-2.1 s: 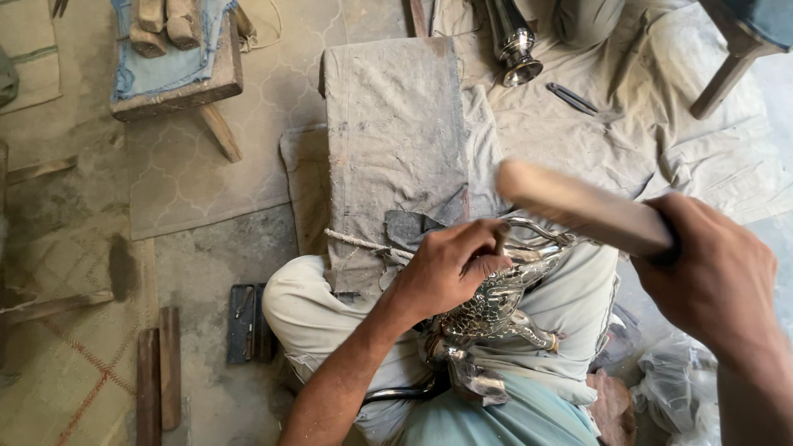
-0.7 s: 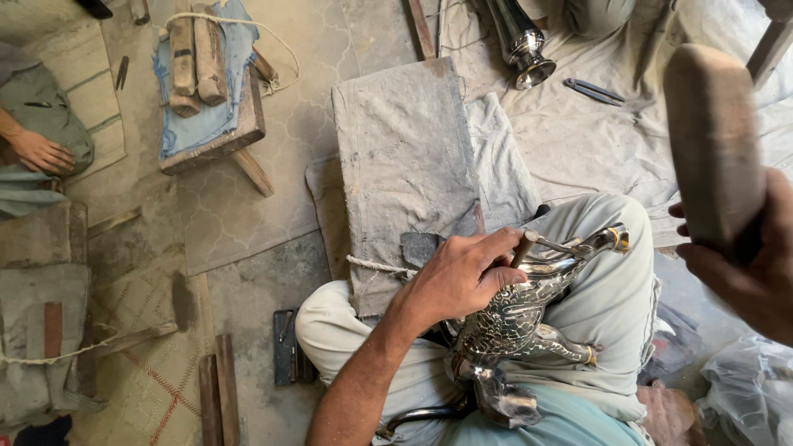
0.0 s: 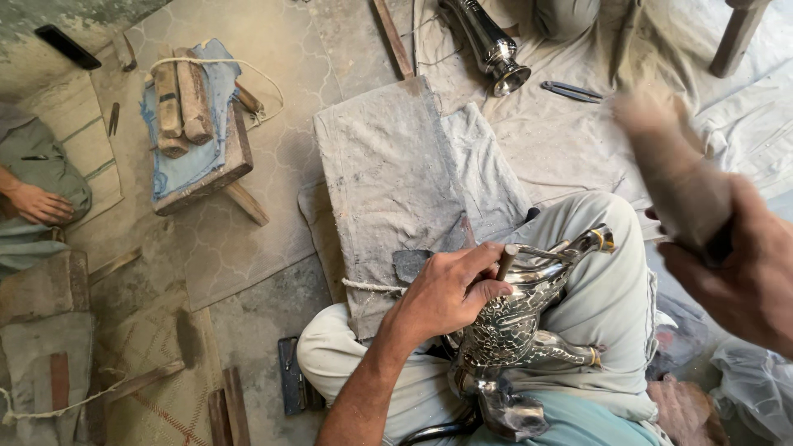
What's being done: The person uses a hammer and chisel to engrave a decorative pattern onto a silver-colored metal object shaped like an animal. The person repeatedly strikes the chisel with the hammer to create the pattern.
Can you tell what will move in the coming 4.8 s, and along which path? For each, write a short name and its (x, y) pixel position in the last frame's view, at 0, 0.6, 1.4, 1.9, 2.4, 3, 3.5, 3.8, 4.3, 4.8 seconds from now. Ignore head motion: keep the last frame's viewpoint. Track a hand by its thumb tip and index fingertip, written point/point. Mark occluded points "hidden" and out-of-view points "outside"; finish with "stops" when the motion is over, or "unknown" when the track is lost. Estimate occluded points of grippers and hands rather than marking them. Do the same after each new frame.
wooden mallet stick: (679, 180) (608, 242) (613, 197) (472, 174) (483, 185) (460, 146) (465, 150) (467, 141) (460, 173) (506, 85)
small metal chisel: (506, 263) (496, 269) (452, 271) (461, 267) (462, 264) (463, 261) (464, 261) (464, 263) (466, 264) (465, 275)
left hand: (515, 291)/(506, 261) (509, 294)/(503, 270) (476, 279)/(463, 263) (481, 278)/(473, 264) (481, 275)/(474, 260) (483, 274)/(476, 258) (484, 274)/(477, 256) (485, 276)/(478, 260) (485, 277)/(478, 261) (483, 280)/(474, 280)
right hand: (674, 247)/(674, 193) (676, 248)/(645, 202) (708, 217)/(642, 161) (566, 175)/(488, 137) (556, 148)/(476, 137) (541, 157)/(477, 137) (542, 162)/(478, 142) (552, 162)/(481, 136) (545, 164)/(470, 148) (547, 152)/(493, 143)

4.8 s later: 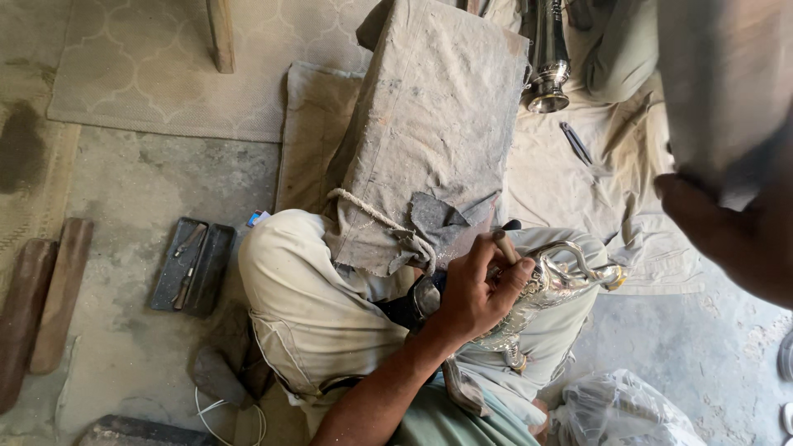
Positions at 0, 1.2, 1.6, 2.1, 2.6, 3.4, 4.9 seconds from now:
wooden mallet stick: (725, 99) (570, 224) (614, 241) (610, 250) (659, 297) (683, 320) hidden
small metal chisel: (507, 249) (353, 279) (379, 292) (415, 253) (530, 246) (549, 272) (542, 259)
silver animal figurine: (513, 312) (450, 309) (480, 309) (483, 310) (480, 319) stops
left hand: (527, 262)/(510, 257) (372, 287)/(362, 277) (398, 300)/(386, 289) (440, 272)/(426, 255) (518, 274)/(542, 242) (521, 278)/(569, 265) (521, 269)/(564, 260)
right hand: (700, 180)/(655, 144) (540, 270)/(561, 258) (562, 270)/(565, 255) (562, 277)/(565, 258) (613, 333)/(636, 327) (645, 305)/(646, 299) (646, 330)/(670, 303)

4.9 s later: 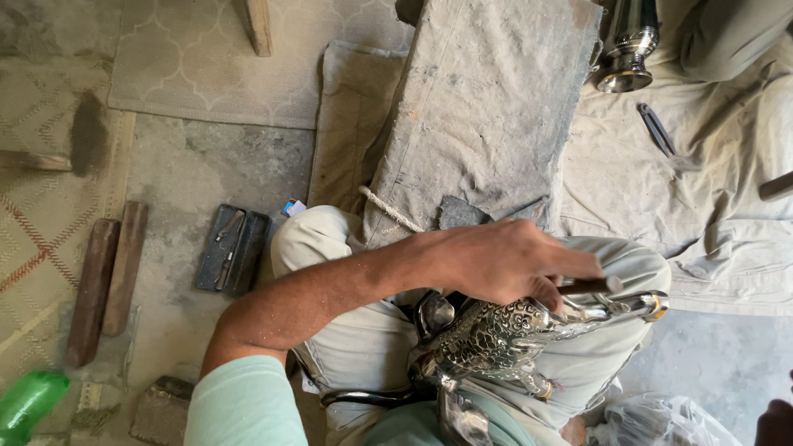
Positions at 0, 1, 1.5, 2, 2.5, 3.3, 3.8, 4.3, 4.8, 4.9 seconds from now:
wooden mallet stick: hidden (716, 263) (687, 252) (624, 298) (639, 286) (670, 291) (699, 270) (653, 288) (608, 253) (686, 191)
small metal chisel: (587, 286) (498, 300) (509, 307) (508, 309) (513, 304) (512, 303) (507, 311) (495, 287) (498, 294) (499, 294)
left hand: (560, 293)/(613, 292) (516, 327)/(505, 306) (523, 331)/(509, 312) (524, 329)/(515, 301) (526, 330)/(514, 304) (522, 327)/(515, 302) (519, 332)/(505, 309) (513, 318)/(500, 293) (518, 326)/(498, 302) (516, 327)/(497, 301)
right hand: (717, 367)/(756, 339) (708, 340)/(738, 286) (743, 337)/(726, 265) (725, 328)/(732, 244) (756, 340)/(724, 262) (763, 355)/(718, 273) (737, 360)/(718, 277) (757, 323)/(713, 251) (726, 264)/(671, 208) (732, 261)/(673, 203)

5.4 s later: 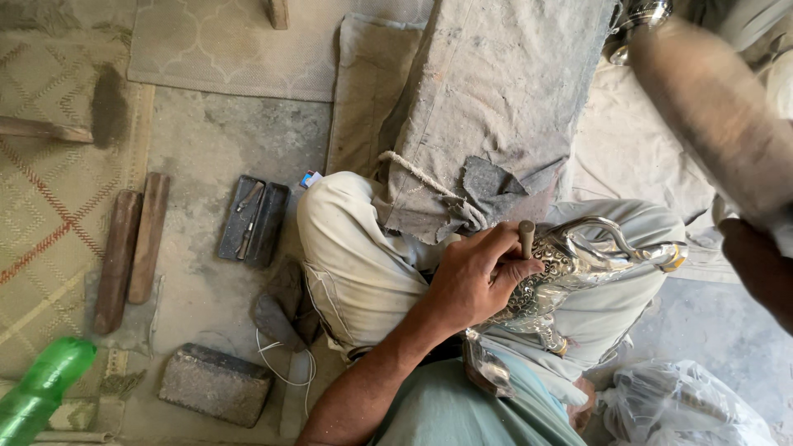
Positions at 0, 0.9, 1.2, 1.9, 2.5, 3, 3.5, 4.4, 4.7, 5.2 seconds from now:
wooden mallet stick: (719, 124) (669, 171) (647, 219) (614, 161) (642, 193) (617, 195) (616, 186) (654, 163) (628, 207) (558, 179)
small metal chisel: (527, 240) (528, 241) (529, 243) (509, 240) (505, 226) (519, 237) (520, 230) (520, 231) (518, 237) (491, 232)
left hand: (543, 269)/(526, 246) (543, 271)/(527, 248) (541, 273)/(526, 248) (534, 267)/(514, 259) (523, 253)/(511, 229) (535, 261)/(520, 238) (535, 261)/(525, 236) (534, 262)/(524, 237) (533, 264)/(524, 237) (522, 255)/(502, 252)
right hand: (757, 207)/(700, 154) (742, 243)/(698, 174) (760, 271)/(710, 189) (713, 217)/(671, 148) (718, 205)/(663, 147) (721, 207)/(668, 144) (727, 217)/(677, 148) (743, 242)/(705, 165) (735, 235)/(698, 166) (646, 190)/(605, 139)

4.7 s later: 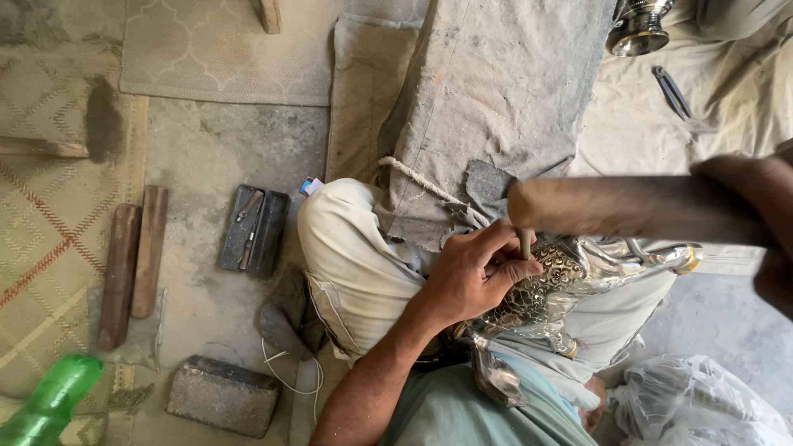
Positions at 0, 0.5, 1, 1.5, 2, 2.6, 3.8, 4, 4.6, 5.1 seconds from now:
wooden mallet stick: (638, 208) (567, 186) (594, 199) (597, 83) (562, 139) (557, 135) (727, 222) (728, 265) (684, 297) outside
small metal chisel: (525, 244) (497, 239) (495, 241) (498, 233) (498, 230) (499, 232) (555, 257) (561, 264) (548, 258) (536, 222)
left hand: (542, 272)/(532, 244) (530, 263)/(509, 259) (520, 253)/(501, 247) (524, 261)/(506, 249) (524, 257)/(505, 249) (522, 258)/(509, 239) (549, 281)/(566, 253) (550, 276)/(573, 257) (541, 262)/(554, 256) (542, 258)/(538, 225)
right hand: (753, 236)/(712, 165) (660, 196)/(615, 144) (685, 192)/(626, 152) (670, 170)/(621, 107) (664, 145)/(611, 111) (666, 155)/(622, 126) (715, 301)/(769, 267) (730, 323)/(767, 308) (736, 342)/(757, 306) (749, 288)/(783, 249)

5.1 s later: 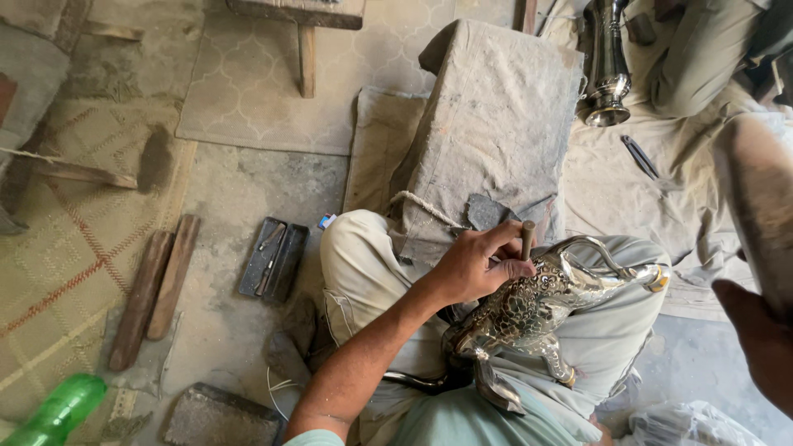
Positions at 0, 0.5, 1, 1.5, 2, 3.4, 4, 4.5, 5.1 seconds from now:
wooden mallet stick: (762, 204) (672, 263) (635, 320) (643, 320) (709, 309) (671, 342) (656, 347) (698, 355) (642, 344)
small metal chisel: (527, 240) (523, 254) (430, 258) (468, 265) (607, 275) (611, 304) (607, 300) (615, 305) (627, 322)
silver animal figurine: (523, 312) (523, 312) (514, 301) (552, 331) stops
left hand: (533, 271)/(529, 244) (528, 271)/(524, 252) (452, 273)/(440, 257) (493, 283)/(478, 263) (600, 294)/(614, 261) (586, 312)/(609, 293) (586, 313)/(614, 294) (585, 311)/(615, 298) (597, 308)/(623, 308)
right hand: (709, 297)/(728, 261) (680, 272)/(663, 224) (624, 303)/(620, 315) (625, 308)/(618, 315) (657, 346)/(682, 330) (676, 370)/(709, 346) (668, 376)/(697, 347) (667, 367)/(693, 347) (658, 360)/(675, 343)

